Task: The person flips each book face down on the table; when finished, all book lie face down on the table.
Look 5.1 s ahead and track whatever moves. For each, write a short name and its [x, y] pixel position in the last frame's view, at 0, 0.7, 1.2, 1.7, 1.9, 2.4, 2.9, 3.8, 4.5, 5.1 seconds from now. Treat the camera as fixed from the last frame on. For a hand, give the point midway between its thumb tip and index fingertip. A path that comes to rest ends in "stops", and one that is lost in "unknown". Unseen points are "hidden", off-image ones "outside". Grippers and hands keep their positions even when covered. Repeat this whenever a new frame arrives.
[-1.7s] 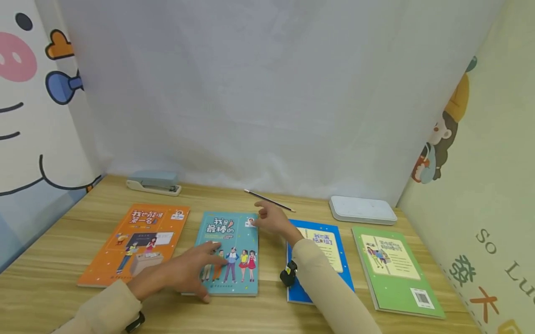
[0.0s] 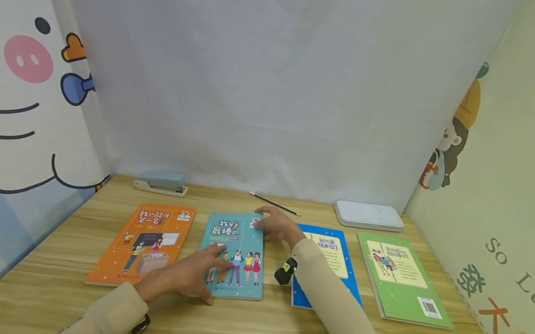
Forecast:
teal book: [231, 253] [231, 252] [233, 246] [240, 233] [242, 229] [244, 222] [250, 217] [246, 226] [245, 226] [249, 209]
left hand: [224, 278] [226, 277] [233, 262] [246, 256] [251, 255] [260, 253] [257, 240] [245, 226] [237, 219] [231, 203]
right hand: [252, 215] [252, 214] [256, 203] [262, 193] [264, 191] [267, 185] [272, 183] [272, 188] [272, 186] [279, 182]

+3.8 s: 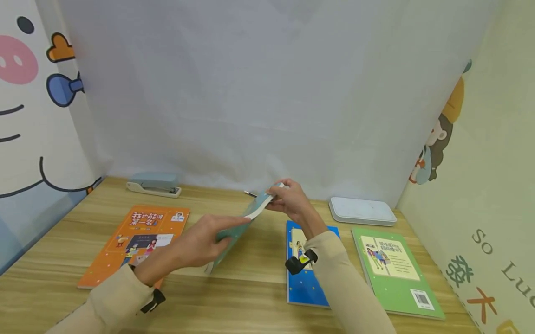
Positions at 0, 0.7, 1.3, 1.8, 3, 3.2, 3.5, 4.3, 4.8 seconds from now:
teal book: [240, 225] [239, 226] [243, 209] [245, 201] [249, 205] [250, 205] [248, 205] [240, 213] [242, 214]
left hand: [239, 226] [231, 219] [225, 203] [227, 197] [230, 196] [233, 199] [234, 200] [225, 201] [222, 202]
right hand: [266, 187] [266, 185] [273, 180] [274, 184] [271, 194] stops

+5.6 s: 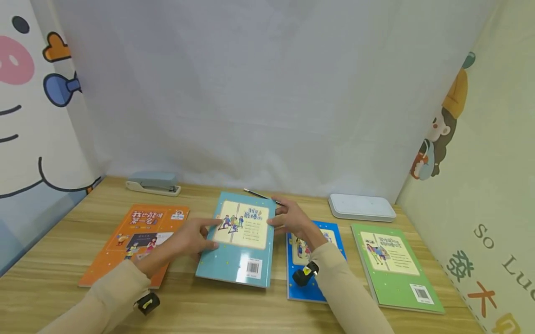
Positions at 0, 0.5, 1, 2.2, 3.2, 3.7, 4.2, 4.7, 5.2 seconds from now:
teal book: [239, 238] [234, 249] stops
left hand: [220, 229] [216, 240] [218, 243] [187, 225] [151, 248] [149, 251] [147, 253] [144, 258] [144, 259]
right hand: [267, 206] [261, 216] [263, 217] [255, 195] [205, 200] [195, 202] [182, 204] [178, 202] [177, 200]

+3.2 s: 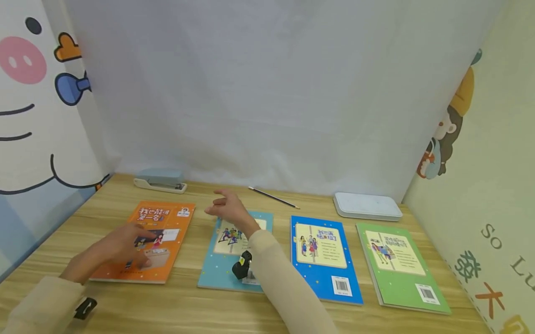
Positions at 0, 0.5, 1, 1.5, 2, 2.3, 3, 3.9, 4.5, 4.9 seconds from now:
orange book: [146, 239] [146, 239] [146, 239] [146, 239] [146, 239] [146, 239] [146, 239] [147, 240] [150, 233] [162, 218]
left hand: [158, 244] [156, 247] [154, 249] [151, 253] [152, 254] unknown
right hand: [210, 197] [200, 199] [188, 201] [184, 199] [183, 197] [183, 199] [192, 193] [188, 203] [189, 196] [200, 184]

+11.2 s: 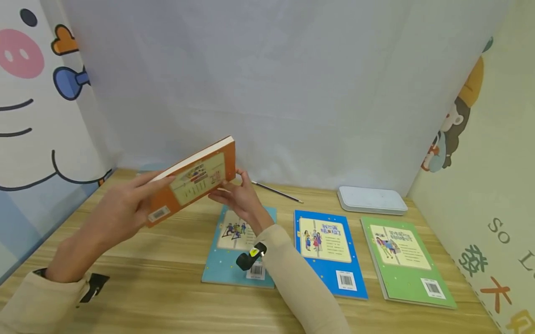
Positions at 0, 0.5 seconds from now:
left hand: [167, 187] [157, 180]
right hand: [225, 175] [226, 161]

